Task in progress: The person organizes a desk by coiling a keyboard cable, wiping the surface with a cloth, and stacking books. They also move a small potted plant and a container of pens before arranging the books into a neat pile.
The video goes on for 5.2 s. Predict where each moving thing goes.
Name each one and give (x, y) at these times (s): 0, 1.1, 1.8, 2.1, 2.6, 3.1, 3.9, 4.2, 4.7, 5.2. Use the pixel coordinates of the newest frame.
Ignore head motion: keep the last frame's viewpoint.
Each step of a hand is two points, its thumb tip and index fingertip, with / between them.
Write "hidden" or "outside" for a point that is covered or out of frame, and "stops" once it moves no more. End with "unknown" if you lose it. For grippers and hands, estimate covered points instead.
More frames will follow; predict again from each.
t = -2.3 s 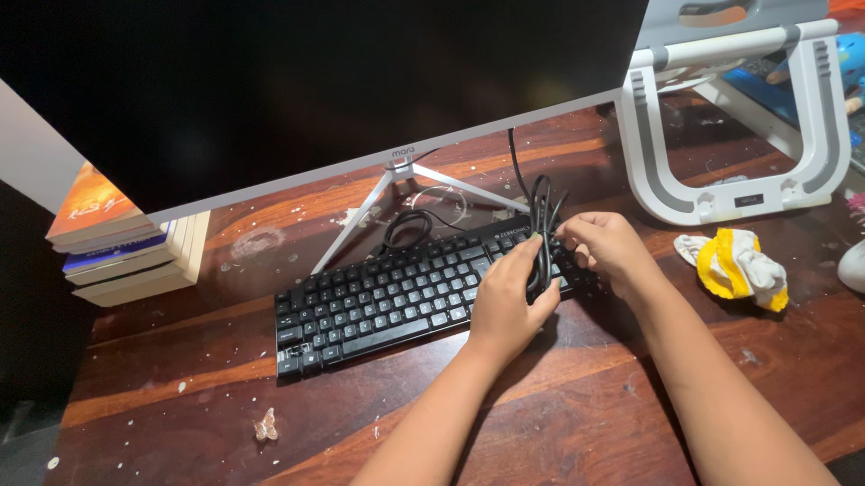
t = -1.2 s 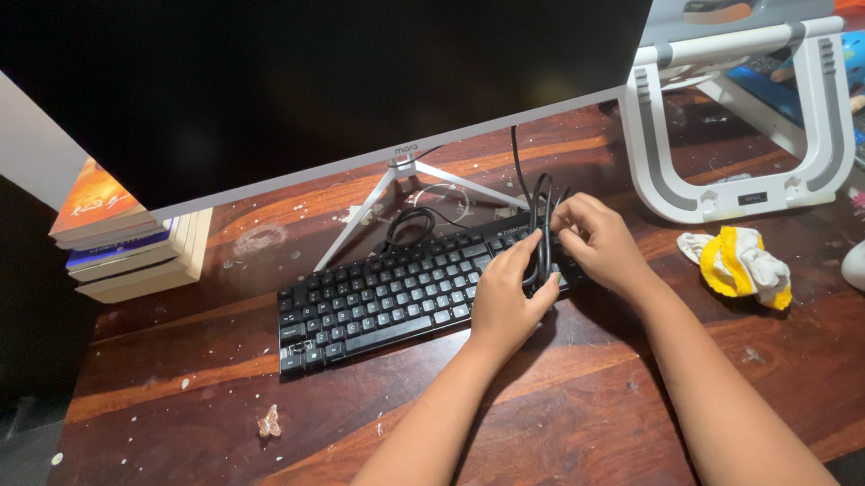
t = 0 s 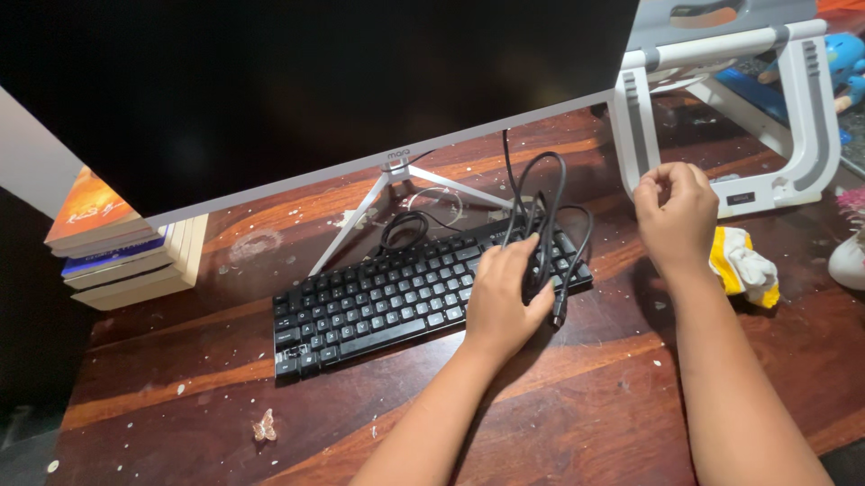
thick black cable: (545, 236) (590, 258) (544, 471) (495, 464) outside (516, 422) (498, 324) (490, 324) (485, 344) (504, 366)
white and yellow cloth: (741, 267) (741, 267) (741, 267) (741, 267) (741, 267) (711, 261) (523, 165) (511, 172) (504, 187) (505, 207)
left hand: (549, 286)/(534, 241) (544, 296)/(563, 302) outside outside outside outside (482, 465)/(464, 467) (485, 463)/(470, 466) (489, 469)/(475, 471) outside
right hand: (648, 177)/(652, 186) (647, 221)/(635, 219) (667, 410)/(631, 402) (518, 441)/(525, 379) (542, 455)/(543, 433) (696, 299)/(721, 274) (540, 125)/(523, 125) (508, 131)/(498, 138) (500, 168)/(506, 185) (515, 199)/(524, 200)

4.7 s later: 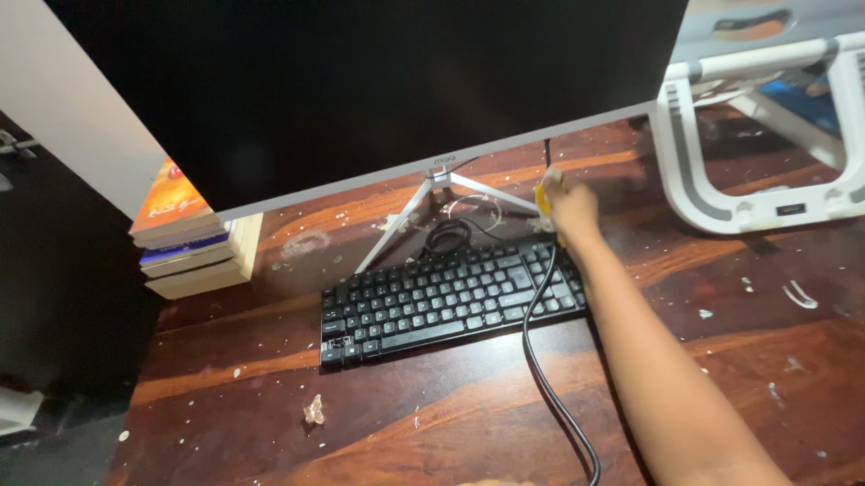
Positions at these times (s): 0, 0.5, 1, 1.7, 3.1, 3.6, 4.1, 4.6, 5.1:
thick black cable: (531, 354) (554, 376) (582, 384) (652, 463) (686, 399) (658, 417) (598, 364) (548, 442) (551, 424)
white and yellow cloth: (547, 197) (551, 217) (563, 232) (591, 349) outside outside outside outside outside
left hand: (537, 484)/(521, 485) outside outside outside (619, 365)/(582, 292) (552, 368)/(558, 381) outside (481, 435)/(493, 439) (410, 404)/(446, 380)
right hand: (547, 176)/(552, 194) (564, 206)/(573, 207) (576, 194)/(572, 211) (605, 315)/(594, 330) outside outside outside outside outside

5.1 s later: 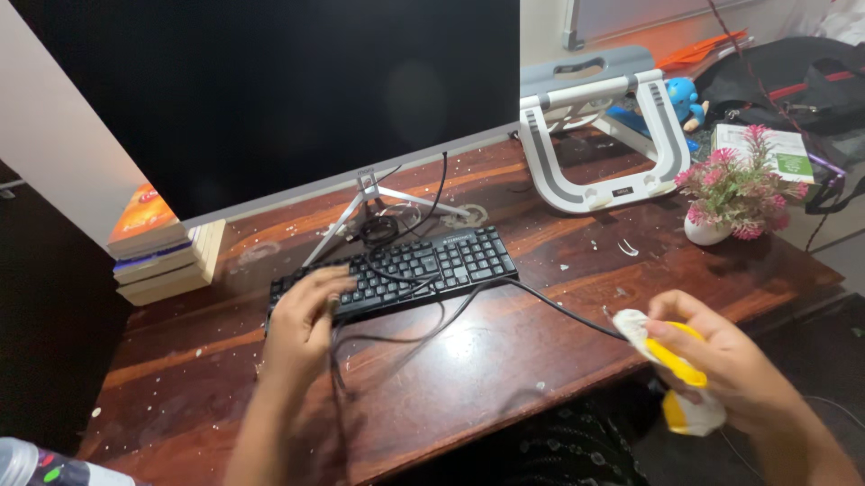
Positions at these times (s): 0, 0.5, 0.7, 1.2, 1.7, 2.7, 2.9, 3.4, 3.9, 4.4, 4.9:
thick black cable: (419, 304) (378, 316) (375, 322) (347, 340) (377, 325) (407, 251) (409, 250) (397, 256) (409, 246) (402, 243) (412, 231)
white and yellow cloth: (672, 367) (642, 398) (632, 335) (588, 247) (579, 250) stops
left hand: (329, 299)/(351, 282) (439, 351)/(442, 354) (416, 361)/(417, 359) (435, 368)/(429, 367) (372, 337)/(369, 331) (393, 221)/(392, 203) (389, 209)/(394, 197) (380, 217)/(395, 207) (413, 231)/(409, 196) (399, 194)/(404, 202) (418, 205)/(417, 205)
right hand: (656, 328)/(655, 328) (612, 368)/(608, 362) (628, 303)/(625, 301) (534, 255)/(555, 220) (406, 293)/(418, 311) (431, 244)/(427, 239) (424, 251)/(420, 245) (407, 274)/(407, 242) (424, 250)/(424, 231) (430, 238)/(437, 231) (411, 279)/(403, 270)

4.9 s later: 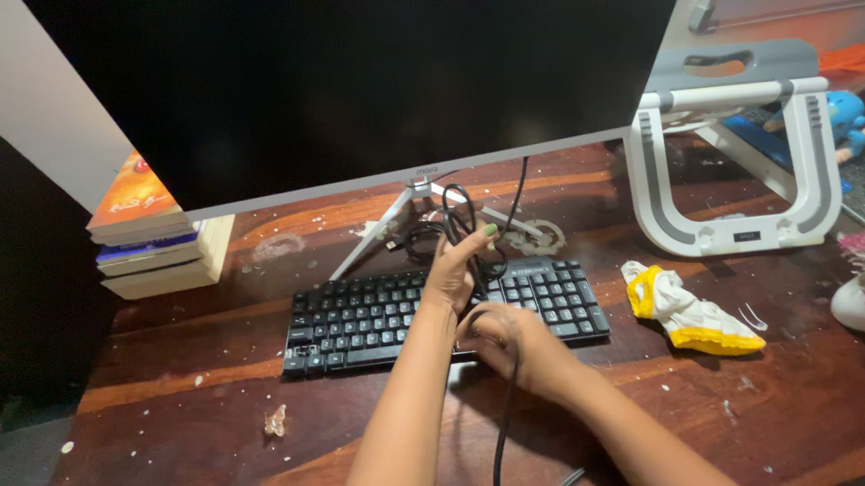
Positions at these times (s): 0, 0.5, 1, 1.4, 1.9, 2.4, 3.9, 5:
thick black cable: (476, 270) (510, 246) (496, 247) (479, 241) (475, 242) (477, 245) (516, 251) (533, 253)
left hand: (487, 232)/(481, 228) (513, 282)/(515, 214) (493, 238)/(492, 236) (472, 216)/(482, 217) (486, 232)/(483, 221) (473, 216)/(476, 233) (526, 285)/(522, 230) (511, 287)/(498, 276)
right hand: (472, 345)/(463, 332) (500, 267)/(502, 243) (525, 234)/(497, 230) (517, 266)/(521, 211) (499, 283)/(493, 263) (540, 258)/(548, 253) (532, 268)/(523, 244) (579, 240)/(593, 209)

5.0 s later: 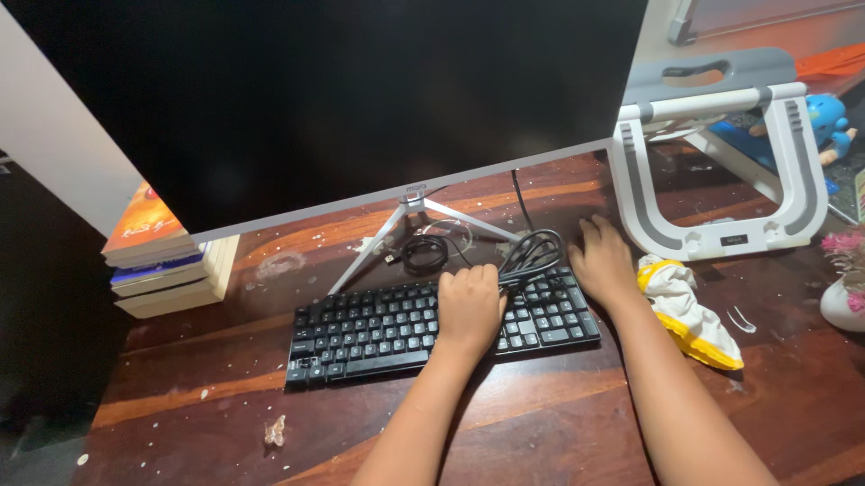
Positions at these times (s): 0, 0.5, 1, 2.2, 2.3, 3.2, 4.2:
thick black cable: (524, 261) (519, 258) (498, 245) (498, 250) stops
left hand: (506, 294)/(492, 285) (504, 292)/(488, 285) (491, 276)/(475, 272) (484, 281)/(476, 254) (486, 282)/(475, 255) (488, 284)/(472, 255) (493, 290)/(475, 261)
right hand: (573, 246)/(584, 215) (584, 243)/(584, 240) (535, 268)/(532, 272) (507, 286)/(495, 280) (512, 281)/(497, 276) (519, 280)/(501, 269) (510, 278)/(504, 276)

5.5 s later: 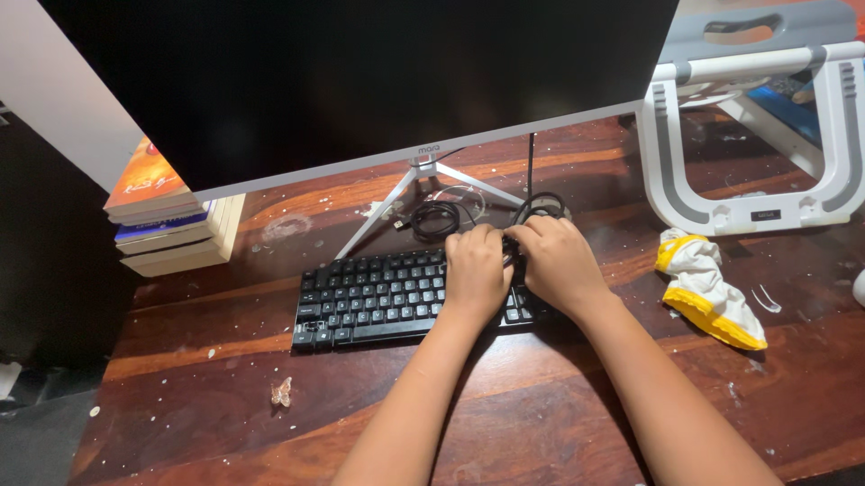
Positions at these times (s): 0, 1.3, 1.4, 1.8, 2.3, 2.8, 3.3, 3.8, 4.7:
thick black cable: (524, 229) (526, 228) (526, 227) (529, 227) (520, 208) (488, 218) (484, 211) stops
small black twist tie: hidden (506, 245) (506, 244) (518, 236) (533, 224) (510, 224) stops
left hand: (511, 262)/(502, 238) (512, 251)/(498, 207) (513, 250)/(496, 204) (517, 245)/(508, 214) (539, 244)/(529, 214) (520, 232)/(519, 220) (504, 228)/(502, 215) (510, 229)/(506, 216) (512, 228)/(511, 213)
right hand: (524, 248)/(509, 234) (523, 243)/(518, 230) (521, 242)/(517, 230) (520, 242)/(522, 234) (546, 210)/(539, 207) (520, 218)/(512, 217) (519, 221)/(508, 215) (517, 228)/(516, 213) (517, 229)/(521, 222)

